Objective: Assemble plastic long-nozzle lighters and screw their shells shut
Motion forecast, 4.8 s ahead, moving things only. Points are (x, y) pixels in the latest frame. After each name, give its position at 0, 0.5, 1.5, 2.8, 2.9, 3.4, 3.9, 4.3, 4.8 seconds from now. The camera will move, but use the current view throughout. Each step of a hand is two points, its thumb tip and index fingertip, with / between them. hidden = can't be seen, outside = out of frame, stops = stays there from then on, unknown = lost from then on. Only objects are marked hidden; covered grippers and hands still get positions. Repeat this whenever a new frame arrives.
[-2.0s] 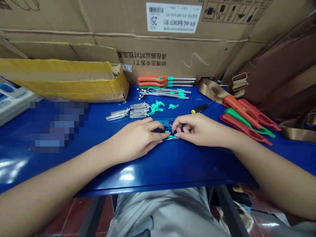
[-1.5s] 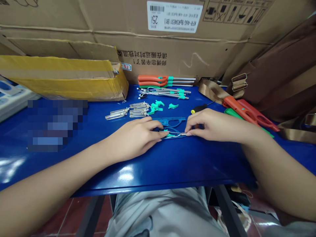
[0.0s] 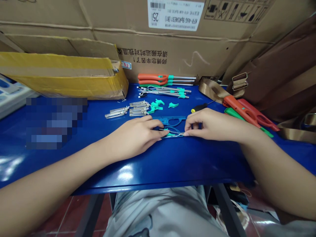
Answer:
blue lighter body with nozzle and green trigger: (171, 135) (172, 135) (171, 135) (170, 135) (169, 135) (169, 134) (163, 134) (164, 134) (168, 134)
clear lighter gas tank: hidden hidden hidden hidden hidden hidden hidden (125, 109) (154, 138)
left hand: (160, 137)/(168, 135) (162, 138)/(169, 137) (161, 138)/(167, 137) (164, 140)/(167, 136) (163, 138)/(165, 136) (164, 139)/(168, 134) (121, 113)/(124, 105) (121, 110)/(125, 104) (162, 133)/(168, 121)
right hand: (185, 135)/(187, 136) (183, 136)/(186, 135) (179, 134)/(175, 136) (178, 135)/(178, 137) (178, 135)/(176, 137) (174, 135)/(174, 136) (174, 136)/(172, 136) (175, 135)/(175, 136) (171, 136)/(175, 130)

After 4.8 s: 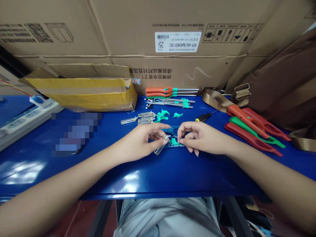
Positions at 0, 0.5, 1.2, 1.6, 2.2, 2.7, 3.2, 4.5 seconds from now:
left hand: (169, 142)/(173, 131) (174, 146)/(174, 141) (171, 145)/(173, 140) (170, 145)/(173, 141) (170, 145)/(173, 141) (170, 146)/(174, 142) stops
right hand: (177, 144)/(180, 139) (173, 142)/(177, 141) (174, 144)/(176, 144) (174, 143)/(176, 145) (173, 144)/(176, 145) (172, 144)/(176, 146) stops

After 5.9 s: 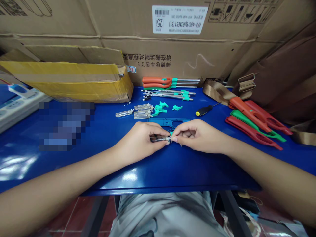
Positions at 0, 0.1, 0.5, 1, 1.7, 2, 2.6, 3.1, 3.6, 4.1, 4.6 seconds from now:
clear lighter gas tank: (159, 138) (160, 138) (160, 136) (160, 137) (154, 134) (153, 136) (152, 134) (153, 136) (157, 138) hidden hidden
left hand: (168, 142)/(173, 139) (168, 141)/(173, 138) (169, 140)/(171, 138) (168, 139)/(172, 137) (161, 139)/(164, 135) (158, 140)/(161, 135) (156, 137)/(160, 136) (159, 139)/(161, 138) (164, 141)/(169, 139) (166, 141)/(170, 140) (166, 141)/(169, 141)
right hand: (172, 139)/(172, 143) (172, 139)/(173, 142) (173, 135)/(174, 137) (171, 137)/(173, 137) (173, 133)/(170, 135) (176, 135)/(170, 130) (177, 138)/(172, 134) (176, 139)/(169, 135) (183, 137)/(172, 134) (188, 137)/(182, 137) (187, 137)/(185, 140)

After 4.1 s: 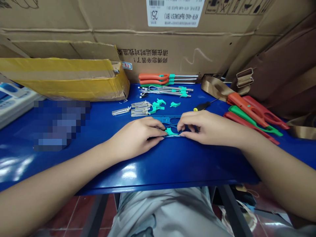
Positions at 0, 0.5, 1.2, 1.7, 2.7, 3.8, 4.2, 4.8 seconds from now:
blue lighter body with nozzle and green trigger: (171, 133) (170, 133) (171, 133) (171, 134) (168, 135) (167, 135) (168, 132) (171, 125)
blue lighter shell cover half: (167, 120) (167, 120) (167, 120) (172, 117) (165, 131) (166, 132) (167, 130) (169, 123)
left hand: (163, 138)/(168, 137) (163, 138)/(167, 138) (164, 139)/(169, 138) (164, 130)/(170, 120) (155, 138)/(158, 134) (154, 139)/(157, 133) (161, 136)/(157, 132) (163, 129)/(160, 129)
right hand: (185, 134)/(179, 134) (184, 134)/(183, 137) (177, 134)/(181, 134) (181, 120)/(181, 121) (175, 137)/(171, 128) (176, 139)/(171, 131) (176, 135)/(172, 133) (182, 125)/(178, 125)

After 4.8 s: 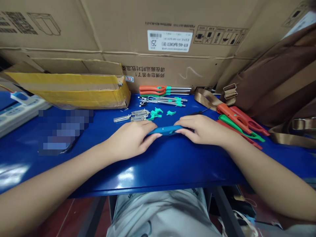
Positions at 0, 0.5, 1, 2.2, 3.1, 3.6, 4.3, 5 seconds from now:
blue lighter body with nozzle and green trigger: (167, 131) (163, 133) (162, 137) (162, 134) (161, 133) (165, 132) (171, 137) (174, 137)
blue lighter shell cover half: (166, 130) (162, 132) (161, 135) (160, 133) (159, 133) (163, 131) (168, 137) (172, 138)
black and yellow screwdriver: (198, 113) (198, 113) (198, 113) (198, 113) (198, 113) (198, 113) (193, 106) (185, 95)
left hand: (160, 135)/(157, 135) (163, 139)/(165, 130) (161, 143)/(165, 136) (157, 137)/(153, 142) (159, 133)/(151, 146) (156, 138)/(159, 133) (155, 142)/(158, 133) (160, 144)/(165, 134)
right hand: (176, 131)/(174, 131) (173, 136)/(167, 130) (173, 141)/(168, 137) (176, 134)/(176, 137) (178, 132)/(182, 137) (181, 132)/(183, 133) (188, 126)/(190, 125) (179, 100)/(177, 93)

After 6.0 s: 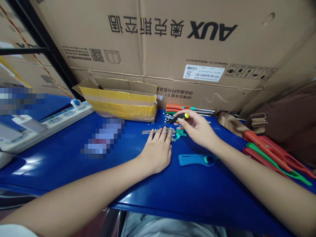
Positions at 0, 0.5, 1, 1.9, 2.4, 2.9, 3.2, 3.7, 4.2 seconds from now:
black and yellow screwdriver: (178, 118) (200, 120) (214, 133) (212, 136) (212, 136) (213, 136) (215, 137) (217, 138) (219, 140)
tiny silver screw: hidden hidden (185, 145) (183, 139) (181, 140) (183, 140) (185, 141) (188, 148) (189, 152)
left hand: (170, 145)/(171, 132) (166, 141)/(168, 128) (188, 150)/(186, 146) (183, 139)/(183, 139) (179, 139)/(183, 138) (178, 139)/(182, 138) (183, 141)/(185, 142) (194, 153)/(189, 152) (191, 156)/(190, 155)
right hand: (176, 119)/(176, 116) (212, 113)/(207, 114) (231, 124)/(223, 126) (220, 132)/(222, 131) (220, 132)/(222, 132) (221, 132)/(224, 132) (223, 133)/(226, 132) (225, 132)/(229, 132) (226, 134)/(230, 131)

